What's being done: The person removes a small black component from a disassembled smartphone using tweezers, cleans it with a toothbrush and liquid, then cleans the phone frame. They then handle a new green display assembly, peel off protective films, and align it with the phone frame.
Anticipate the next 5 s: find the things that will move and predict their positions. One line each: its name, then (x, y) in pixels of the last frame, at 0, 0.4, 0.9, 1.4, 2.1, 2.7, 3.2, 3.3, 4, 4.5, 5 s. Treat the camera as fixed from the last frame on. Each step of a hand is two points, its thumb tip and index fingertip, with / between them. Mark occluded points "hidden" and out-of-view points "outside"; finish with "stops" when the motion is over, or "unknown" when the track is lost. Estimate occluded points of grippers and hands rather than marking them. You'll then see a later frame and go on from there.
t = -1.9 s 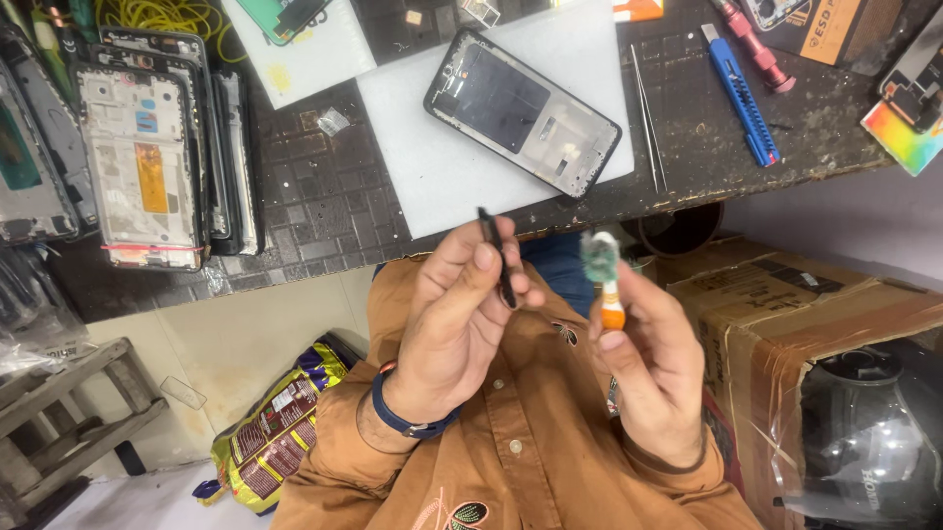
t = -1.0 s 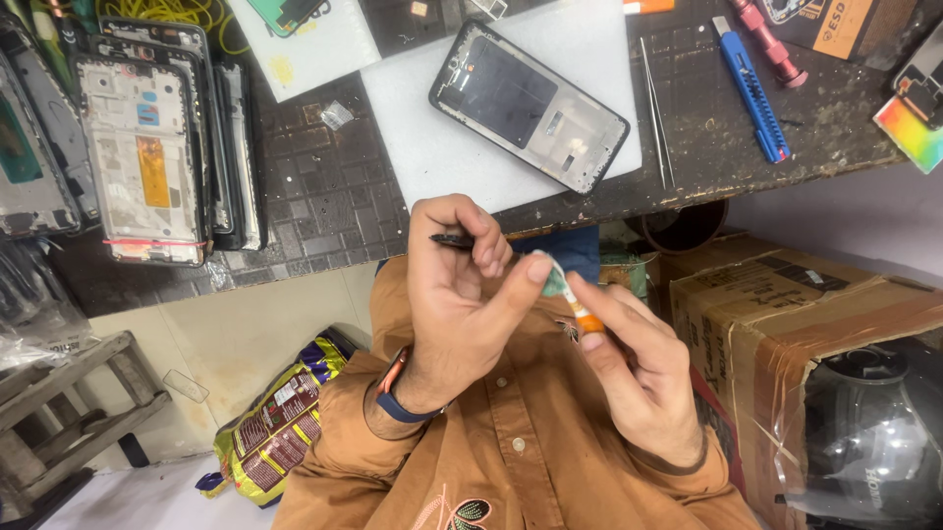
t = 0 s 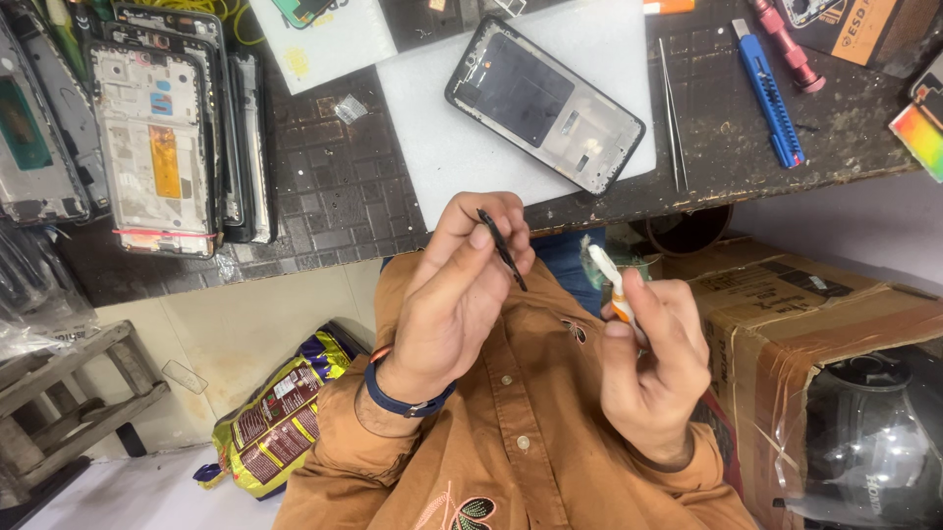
small black phone component: (502, 250) (524, 284) (516, 269) (518, 286) (547, 302) (548, 307) (586, 310) (589, 311) (590, 318) stops
orange and white toothbrush: (622, 305) (581, 282) (576, 301) (584, 305) (591, 279) (589, 309) (611, 271) (627, 286) (635, 297) (638, 360) (651, 346)
left hand: (481, 230)/(500, 230) (502, 250)/(526, 241) (499, 254)/(524, 245) (506, 261)/(527, 248) (526, 281)/(545, 262) (524, 273)/(539, 261) (548, 283)/(565, 277) (549, 285)/(564, 288) (549, 290)/(551, 293) (541, 305)/(551, 299) (538, 308)/(553, 303)
right hand: (617, 317)/(629, 273) (579, 299)/(567, 273) (578, 304)/(564, 286) (577, 306)/(579, 295) (579, 289)/(605, 291) (586, 311)/(581, 295) (616, 306)/(618, 273) (621, 303)/(632, 279) (623, 313)/(658, 285) (583, 364)/(613, 331) (593, 345)/(615, 330)

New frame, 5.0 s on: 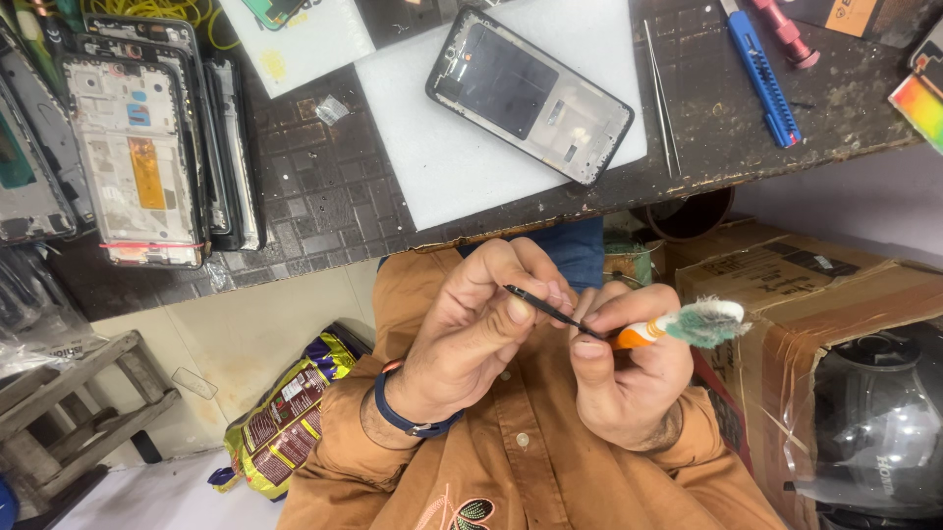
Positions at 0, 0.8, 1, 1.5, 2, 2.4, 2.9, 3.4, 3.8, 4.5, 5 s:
small black phone component: (554, 312) (546, 268) (683, 257) (718, 165) (751, 81) (750, 63) (749, 39) stops
orange and white toothbrush: (637, 336) (603, 287) (755, 295) (732, 155) (732, 168) (721, 112) (741, 109) (623, 249) (591, 233) (575, 289) (594, 274)
black-edged phone frame: (530, 96) (530, 96) (530, 96) (530, 96) (535, 96) (534, 98) (531, 186) (535, 196) (528, 191) (532, 198) (535, 200)
left hand: (518, 303)/(534, 297) (524, 286)/(528, 236) (539, 214)/(537, 145) (535, 180)/(552, 76) (534, 163)/(579, 41) (528, 174)/(569, 23) (521, 252)/(563, 107) (544, 228)/(599, 131) (533, 206)/(591, 131) (527, 215)/(588, 138) (533, 208)/(588, 136)
right hand: (577, 337)/(600, 321) (572, 293)/(579, 278) (696, 275)/(717, 267) (728, 146)/(735, 147) (730, 124)/(739, 123) (715, 98)/(737, 81) (726, 109)/(751, 89) (616, 248)/(669, 211) (583, 257)/(609, 224) (605, 319)/(595, 259) (622, 311)/(619, 243)

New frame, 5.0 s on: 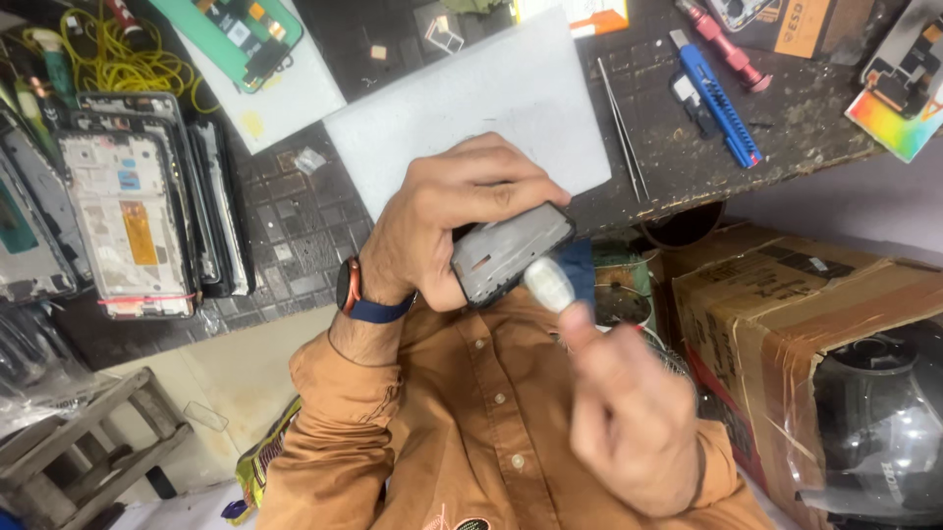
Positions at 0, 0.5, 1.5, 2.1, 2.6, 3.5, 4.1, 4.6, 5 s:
orange and white toothbrush: (575, 314) (611, 275) (526, 368) (542, 334) (710, 149) (636, 101) stops
black-edged phone frame: (510, 252) (514, 246) (517, 242) (507, 237) (476, 236) (418, 222) (451, 246) (460, 234) (452, 230)
left hand: (507, 260)/(553, 192) (515, 256)/(554, 194) (516, 255)/(556, 183) (506, 262)/(551, 181) (500, 244)/(532, 173) (378, 224)/(451, 161) (418, 255)/(479, 179) (426, 278)/(468, 188) (399, 268)/(428, 176)
right hand: (602, 351)/(590, 293) (604, 347)/(595, 294) (552, 385)/(531, 339) (549, 365)/(532, 325) (693, 181)/(724, 126) (696, 118)/(701, 100) (703, 121)/(723, 119) (639, 133)/(668, 118) (464, 301)/(475, 278)

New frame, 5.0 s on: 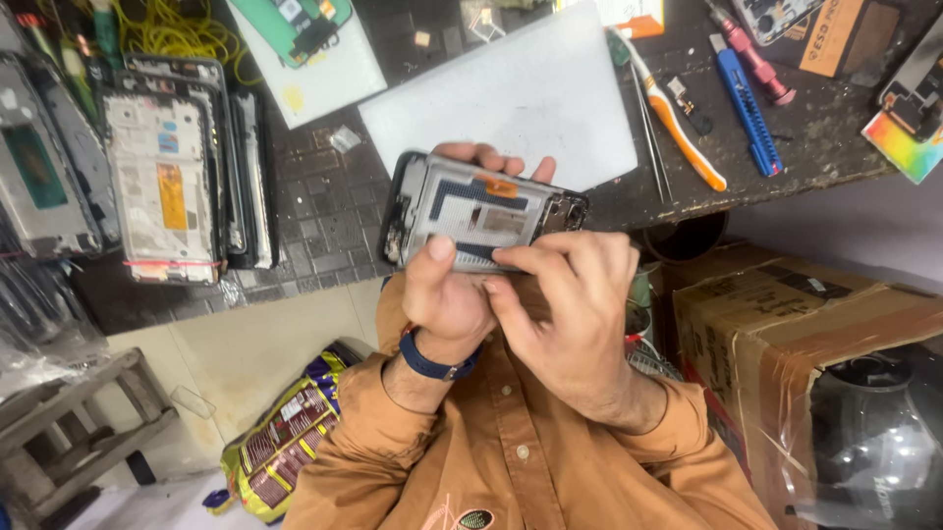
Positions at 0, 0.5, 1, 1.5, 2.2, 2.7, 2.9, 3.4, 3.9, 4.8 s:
black-edged phone frame: (483, 215) (495, 209) (505, 156) (506, 145) stops
green display assembly with flex cable: (292, 21) (292, 21) (292, 21) outside outside outside outside outside outside (369, 83)
white CROWN package: (314, 74) (314, 74) (314, 74) (314, 74) (343, 19) outside (256, 3) stops
left hand: (443, 242)/(472, 157) (422, 253)/(436, 157) (439, 210)/(411, 162) outside outside outside outside outside outside (283, 94)/(281, 63)
right hand: (495, 282)/(509, 259) (535, 253)/(524, 253) (557, 194)/(542, 184) (533, 196)/(524, 182) (532, 193)/(532, 181) (529, 189)/(530, 179) (526, 185)/(527, 175) (522, 180)/(522, 166) (528, 184)/(527, 171) (526, 220)/(575, 166)

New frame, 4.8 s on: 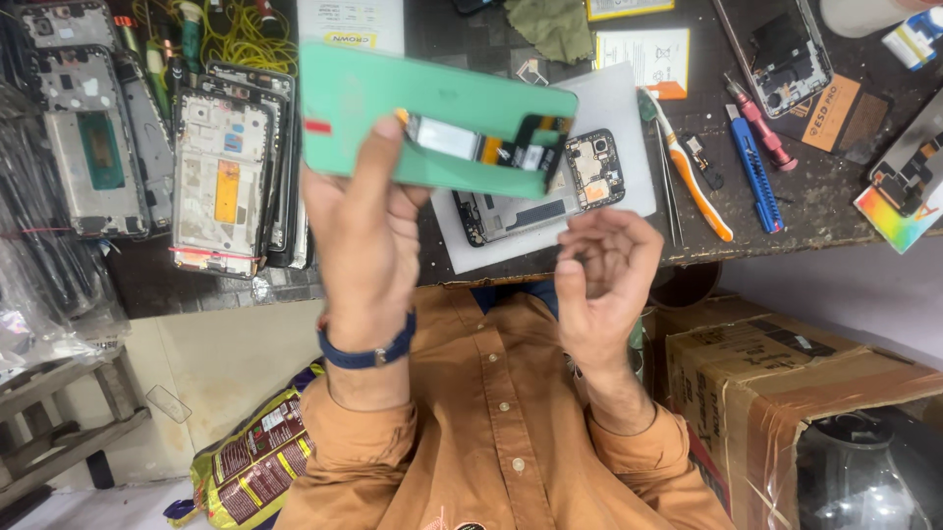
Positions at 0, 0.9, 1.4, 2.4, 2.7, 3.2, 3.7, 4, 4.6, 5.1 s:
green display assembly with flex cable: (438, 124) (573, 349) (533, 422) (523, 356) (541, 316) (546, 312) (548, 322) stops
blue utility knife: (754, 171) (754, 171) (754, 171) (754, 165) (761, 157) (750, 220) (606, 267) (602, 272) hidden hidden
left hand: (384, 129)/(380, 102) (537, 378)/(535, 345) (544, 342)/(548, 319) (519, 284)/(547, 258) (533, 238)/(567, 224) (539, 222)/(576, 209) (544, 240)/(569, 223) (539, 244)/(559, 218) (549, 249)/(572, 226) (550, 249)/(573, 228)
right hand: (560, 256)/(608, 215) (641, 276)/(612, 261) (548, 353)/(562, 356) (751, 178)/(770, 168) (755, 163)/(779, 155) (745, 249)/(783, 218) (609, 268)/(616, 242) (613, 262)/(618, 247) (605, 257)/(614, 252) (599, 258)/(612, 251)

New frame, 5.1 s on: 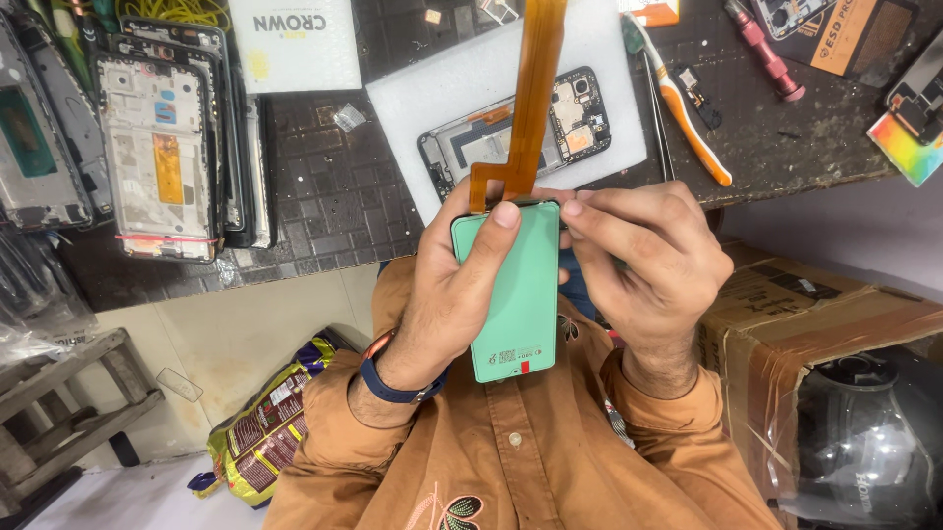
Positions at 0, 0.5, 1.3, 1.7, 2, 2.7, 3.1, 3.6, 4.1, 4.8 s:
blue utility knife: hidden hidden hidden hidden (592, 236) (590, 254) (803, 158) (838, 90) (850, 117) (850, 117)
left hand: (507, 205)/(536, 180) (512, 206)/(540, 184) (515, 210)/(546, 190) (518, 214)/(546, 196) (523, 230)/(544, 193) (483, 200)/(540, 183) (465, 187)/(526, 182) (467, 177)/(528, 180) (477, 187)/(534, 186) (478, 179)/(539, 178)
right hand: (568, 212)/(577, 201) (571, 211)/(580, 200) (581, 214)/(580, 195) (563, 218)/(574, 196) (555, 214)/(578, 197) (537, 230)/(563, 216) (790, 128)/(797, 128) (813, 88)/(853, 57) (525, 228)/(533, 201) (528, 239)/(541, 197)

